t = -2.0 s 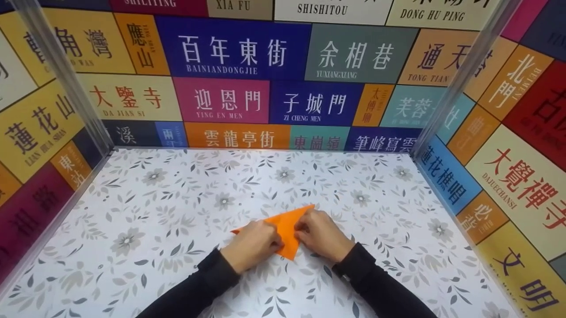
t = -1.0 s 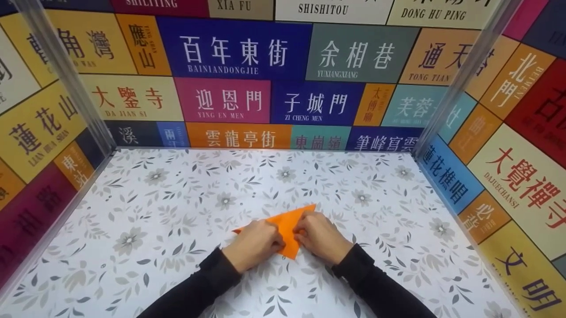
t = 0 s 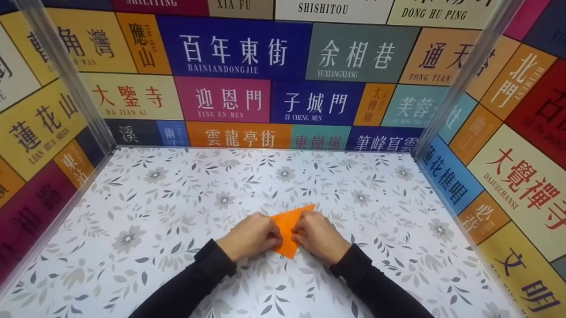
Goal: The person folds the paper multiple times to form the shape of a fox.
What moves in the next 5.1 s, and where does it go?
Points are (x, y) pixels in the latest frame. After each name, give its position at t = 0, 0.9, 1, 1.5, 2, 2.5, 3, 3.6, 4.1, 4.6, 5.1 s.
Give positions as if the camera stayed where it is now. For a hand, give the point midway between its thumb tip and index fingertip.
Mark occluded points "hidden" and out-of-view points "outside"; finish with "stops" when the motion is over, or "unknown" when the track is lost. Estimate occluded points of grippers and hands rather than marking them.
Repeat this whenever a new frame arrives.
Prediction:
left hand: (286, 237) (280, 201) (282, 201) (288, 206) (286, 208) (285, 208) (283, 209) (276, 212) (272, 212) (267, 213) (262, 214)

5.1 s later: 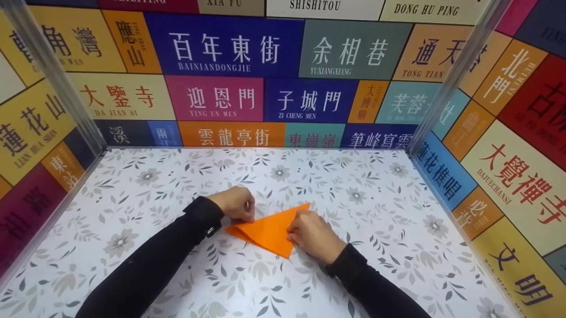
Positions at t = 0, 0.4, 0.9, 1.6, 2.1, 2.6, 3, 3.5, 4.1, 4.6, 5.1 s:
left hand: (257, 215) (252, 217) (243, 219) (231, 223) (229, 224) (229, 224) (235, 219) (262, 217) (272, 216) stops

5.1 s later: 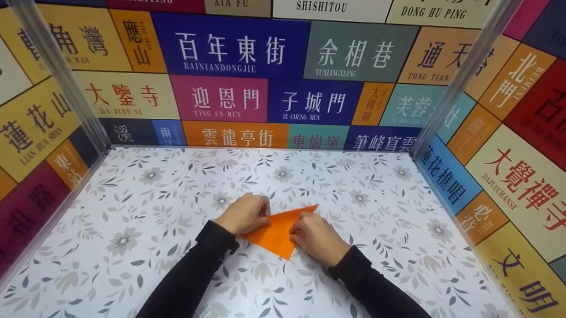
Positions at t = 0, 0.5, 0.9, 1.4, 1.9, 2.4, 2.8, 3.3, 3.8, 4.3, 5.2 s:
orange origami paper: (279, 231) (277, 222) (277, 220) (272, 213) (272, 214) (271, 217) (273, 217) (277, 219) (275, 218) (269, 209) (266, 208)
left hand: (275, 215) (275, 206) (275, 205) (273, 201) (275, 201) (275, 201) (276, 201) (281, 201) (280, 201) (268, 194) (266, 193)
right hand: (295, 231) (299, 219) (300, 214) (296, 200) (291, 195) (285, 200) (285, 200) (287, 200) (286, 200) (298, 193) (301, 192)

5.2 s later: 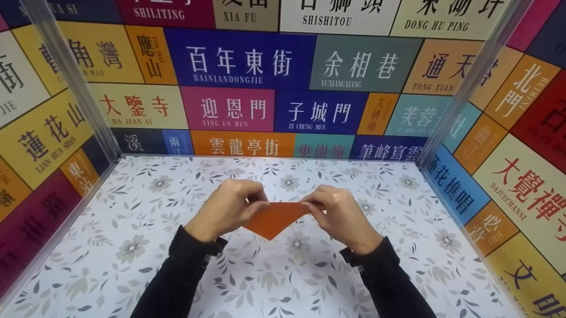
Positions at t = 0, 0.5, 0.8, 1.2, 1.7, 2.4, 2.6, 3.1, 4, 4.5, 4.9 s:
orange origami paper: (273, 216) (274, 216) (269, 211) (264, 206) (271, 212) (279, 221) (280, 222) (282, 223) (283, 228) (286, 219) (286, 218)
left hand: (273, 202) (272, 201) (266, 197) (260, 194) (268, 199) (282, 207) (284, 208) (287, 209) (292, 211) (282, 204) (280, 202)
right hand: (307, 201) (309, 200) (319, 194) (328, 189) (319, 189) (299, 204) (297, 208) (296, 208) (296, 210) (303, 206) (303, 206)

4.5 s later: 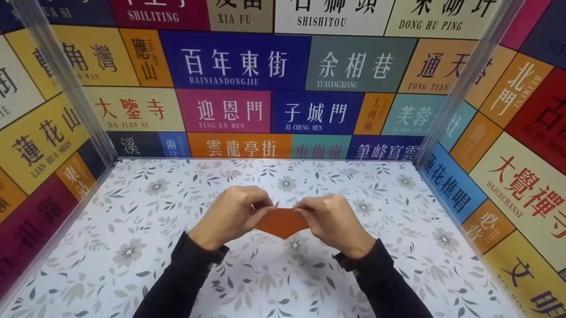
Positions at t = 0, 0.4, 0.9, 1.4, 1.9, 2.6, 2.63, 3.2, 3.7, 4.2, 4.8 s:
orange origami paper: (283, 220) (283, 220) (290, 215) (296, 207) (304, 202) (295, 212) (295, 212) (291, 233) (288, 239) stops
left hand: (279, 205) (276, 204) (268, 200) (254, 191) (250, 186) (270, 193) (271, 194) (287, 215) (285, 218) (278, 219) (269, 219)
right hand: (300, 207) (299, 207) (306, 204) (317, 197) (325, 192) (314, 200) (314, 201) (305, 213) (302, 215) (311, 214) (316, 214)

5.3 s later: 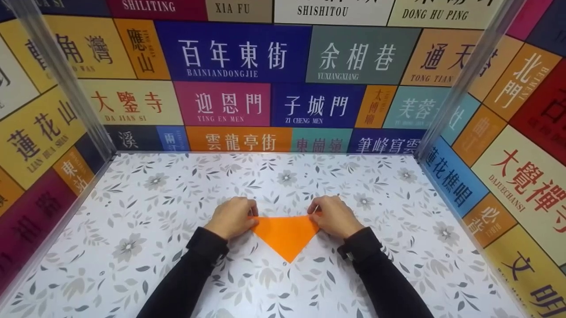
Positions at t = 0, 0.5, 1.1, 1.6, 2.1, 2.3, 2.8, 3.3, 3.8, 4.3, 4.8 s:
left hand: (263, 214) (263, 214) (283, 225) stops
right hand: (316, 211) (315, 212) (316, 212) (313, 210) (302, 239) (297, 246) stops

